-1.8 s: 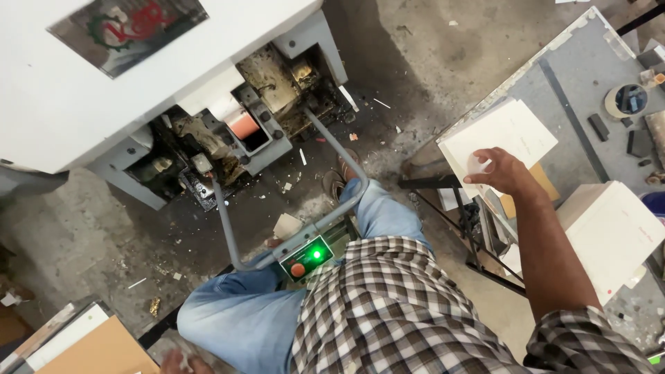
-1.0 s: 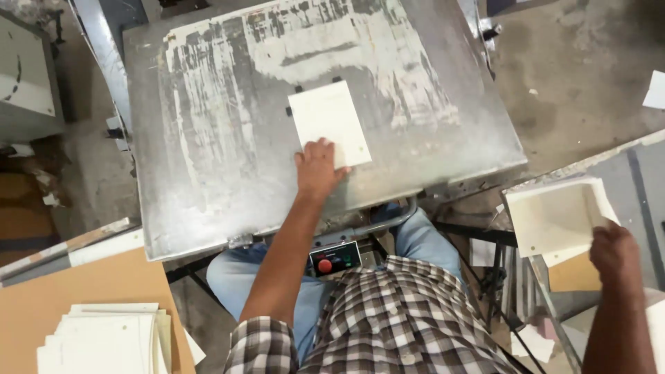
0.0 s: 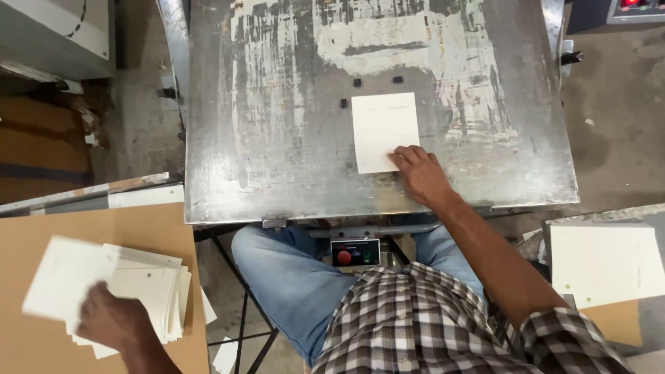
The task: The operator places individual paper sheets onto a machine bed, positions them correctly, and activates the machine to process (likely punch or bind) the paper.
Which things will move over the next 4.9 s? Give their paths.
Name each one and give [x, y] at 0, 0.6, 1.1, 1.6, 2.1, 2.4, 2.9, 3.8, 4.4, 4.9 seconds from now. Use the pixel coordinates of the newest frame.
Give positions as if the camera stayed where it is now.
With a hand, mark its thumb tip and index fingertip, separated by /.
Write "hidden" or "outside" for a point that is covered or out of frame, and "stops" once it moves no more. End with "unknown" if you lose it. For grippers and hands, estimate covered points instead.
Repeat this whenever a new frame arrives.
white paper sheet: [69, 280] [113, 315] [111, 325] stops
white paper sheet: [386, 132] [377, 128] [376, 127] [361, 46] [373, 129] [356, 168] [408, 148] [381, 133] stops
left hand: [113, 304]/[109, 292] [166, 323]/[149, 315] [203, 324]/[189, 310] [223, 308]/[212, 293] [345, 205]/[334, 173] [350, 194]/[345, 176] [378, 204]/[380, 192] [381, 256]/[378, 245] stops
right hand: [407, 172]/[394, 155] [397, 163]/[386, 150] [396, 165]/[382, 150] [407, 56]/[390, 45] [430, 150]/[423, 135] [405, 196]/[392, 186] [434, 185]/[424, 178] [406, 169]/[392, 149] [404, 165]/[390, 144] [375, 169]/[386, 136]

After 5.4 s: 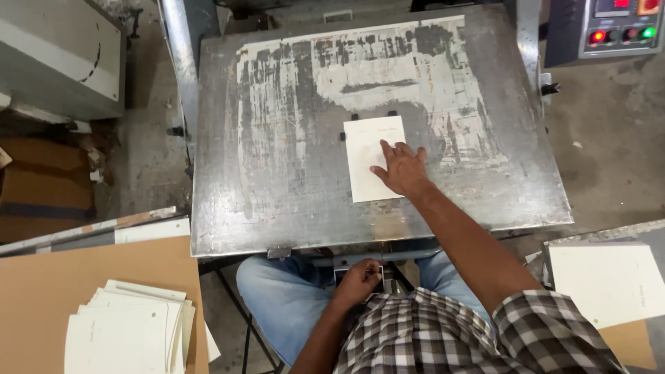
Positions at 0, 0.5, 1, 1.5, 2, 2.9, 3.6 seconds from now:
white paper sheet: [376, 158] [378, 136] hidden hidden hidden [380, 154] [121, 233]
white paper sheet: [609, 284] [609, 284] [609, 284] [615, 268] [612, 269] [657, 267] [387, 158]
left hand: [380, 277]/[379, 267] [374, 275]/[375, 265] [373, 274]/[376, 262] [369, 274]/[372, 265] [369, 273]/[372, 261] [376, 196]/[384, 182] [130, 288]/[135, 276]
right hand: [373, 168]/[386, 141] [369, 142]/[383, 121] [521, 248]/[537, 240] [553, 276]/[577, 264] [554, 279]/[570, 267] [647, 282]/[647, 274] [409, 195]/[394, 179]

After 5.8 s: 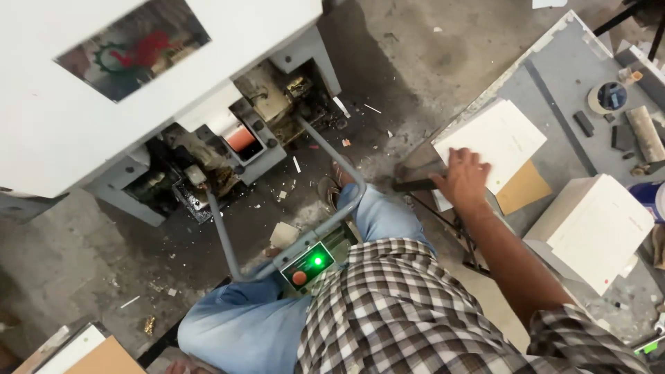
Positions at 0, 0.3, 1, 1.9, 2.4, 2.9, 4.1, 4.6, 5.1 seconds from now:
white paper sheet: hidden hidden hidden [198, 179] outside outside hidden hidden hidden
white paper sheet: [492, 146] [492, 146] [487, 146] [462, 103] [256, 159] [231, 160] [137, 63] hidden hidden
right hand: [431, 177]/[452, 149] [446, 180]/[465, 162] [453, 173]/[461, 157] [463, 117]/[465, 108] [302, 185]/[277, 173] [280, 179]/[258, 172] [246, 148]/[237, 123] [437, 178]/[461, 151] [454, 175]/[461, 157]

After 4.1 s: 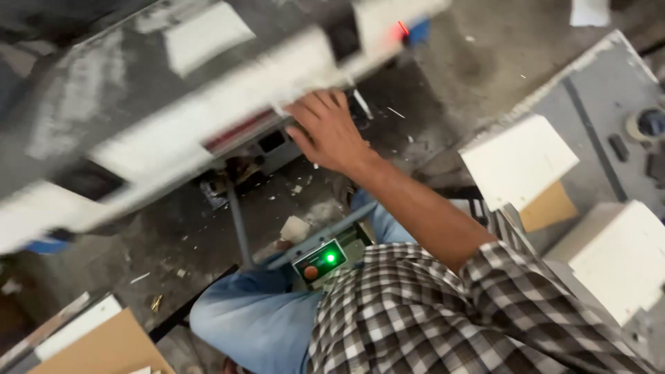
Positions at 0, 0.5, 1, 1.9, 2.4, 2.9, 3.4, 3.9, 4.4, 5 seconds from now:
white paper sheet: [208, 38] hidden hidden [270, 139] [244, 167] outside outside outside hidden hidden
white paper sheet: [519, 163] [519, 163] [524, 163] [543, 167] [378, 102] [280, 146] [276, 145] [277, 149] [244, 100] hidden
right hand: [292, 133]/[288, 107] [468, 190]/[496, 166] [485, 189]/[495, 172] [582, 165]/[588, 158] [418, 134]/[409, 120] [324, 172]/[302, 161] [317, 169]/[298, 160] [302, 187]/[293, 154] [265, 134]/[265, 104] [469, 182]/[492, 158]

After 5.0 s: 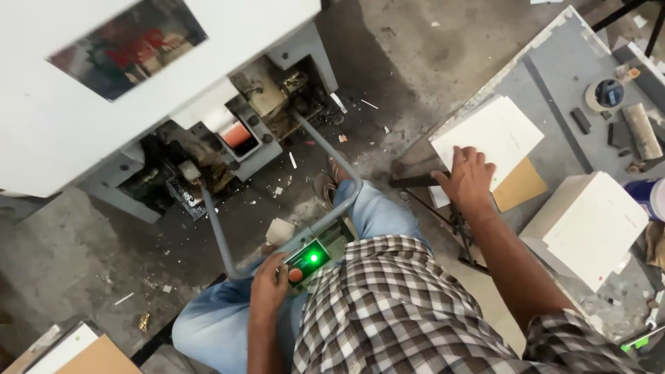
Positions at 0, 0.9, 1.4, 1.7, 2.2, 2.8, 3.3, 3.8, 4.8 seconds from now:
white paper sheet: hidden hidden [176, 145] [202, 176] outside outside outside outside outside
white paper sheet: [489, 142] [490, 143] [482, 160] [507, 120] [272, 157] [232, 155] [233, 157] [228, 154] hidden
left hand: [284, 265]/[283, 253] [271, 261]/[272, 250] [249, 171]/[226, 151] [256, 190]/[254, 175] [3, 368]/[11, 347] outside outside outside [242, 289]/[239, 275]
right hand: [433, 173]/[453, 147] [459, 174]/[462, 156] [500, 164]/[497, 158] [503, 139]/[503, 130] [317, 181]/[292, 173] [277, 176]/[257, 170] [276, 183]/[257, 169] [227, 172]/[227, 138] [437, 183]/[461, 155]

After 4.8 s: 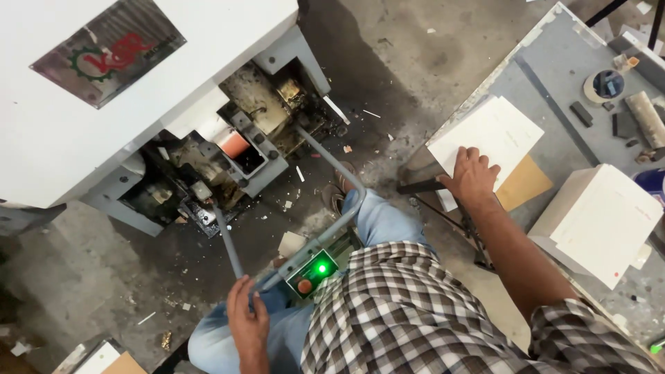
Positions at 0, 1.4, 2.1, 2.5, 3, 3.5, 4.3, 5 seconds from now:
white paper sheet: hidden [233, 170] outside outside outside outside hidden hidden
white paper sheet: [488, 143] [484, 153] [242, 180] [221, 176] [222, 174] [223, 176] hidden hidden
left hand: [254, 295]/[251, 281] [269, 200]/[259, 181] outside outside outside outside [212, 321]/[203, 312] [233, 309]/[228, 298]
right hand: [441, 180]/[463, 151] [507, 144]/[500, 135] [301, 191]/[275, 185] [279, 183]/[258, 181] [280, 182]/[259, 180] [259, 199]/[248, 168] [386, 171]/[392, 151] [451, 173]/[462, 146]

